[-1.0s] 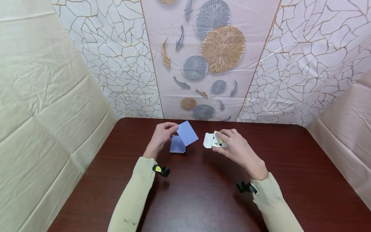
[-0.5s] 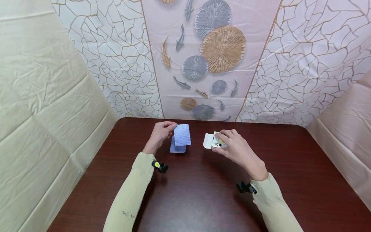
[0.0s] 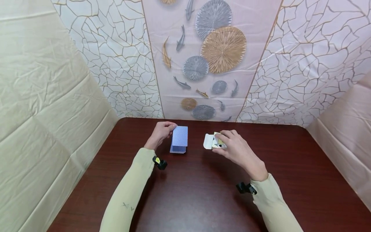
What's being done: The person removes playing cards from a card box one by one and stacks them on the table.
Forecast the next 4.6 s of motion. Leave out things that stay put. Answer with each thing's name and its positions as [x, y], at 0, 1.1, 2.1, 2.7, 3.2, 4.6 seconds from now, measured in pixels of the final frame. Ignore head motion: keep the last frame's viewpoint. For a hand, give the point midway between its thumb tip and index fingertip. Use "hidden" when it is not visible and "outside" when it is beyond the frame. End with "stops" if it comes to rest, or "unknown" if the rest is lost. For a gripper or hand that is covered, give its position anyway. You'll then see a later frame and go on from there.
blue-backed playing card: [180, 136] [178, 141] stops
left hand: [180, 125] [179, 132] [179, 133] [179, 134] [179, 133] [192, 124]

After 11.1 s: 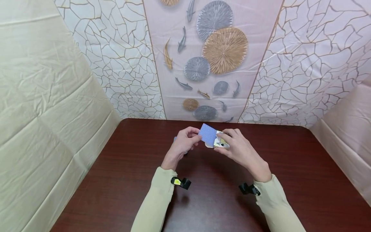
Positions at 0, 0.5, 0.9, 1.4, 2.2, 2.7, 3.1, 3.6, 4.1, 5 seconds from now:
blue-backed playing card: [208, 135] [207, 134] [204, 133] [201, 130] [189, 130] [187, 131] [183, 133] [182, 136] [182, 139] [181, 143]
left hand: [205, 135] [203, 133] [197, 131] [191, 127] [183, 126] [182, 125] [180, 125] [180, 128] [180, 130] [181, 135]

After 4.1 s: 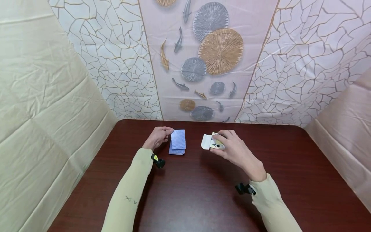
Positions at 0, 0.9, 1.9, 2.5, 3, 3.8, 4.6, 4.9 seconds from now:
left hand: [177, 130] [178, 135] [178, 136] [178, 136] [176, 131] [180, 125] [192, 127] [197, 129]

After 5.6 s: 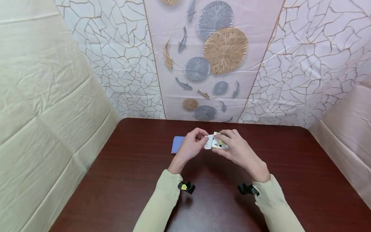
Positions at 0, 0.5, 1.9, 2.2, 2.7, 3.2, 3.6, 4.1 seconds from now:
left hand: [211, 136] [214, 141] [212, 149] [212, 150] [211, 150] [210, 150] [211, 147] [212, 143]

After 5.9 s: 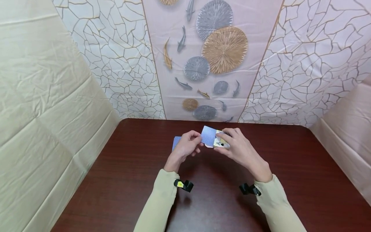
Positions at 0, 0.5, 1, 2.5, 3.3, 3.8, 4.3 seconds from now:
blue-backed playing card: [209, 136] [207, 135] [205, 134] [188, 131] [186, 132] [184, 133] [183, 136]
left hand: [206, 138] [203, 137] [199, 135] [181, 127] [182, 125] [181, 125] [181, 128]

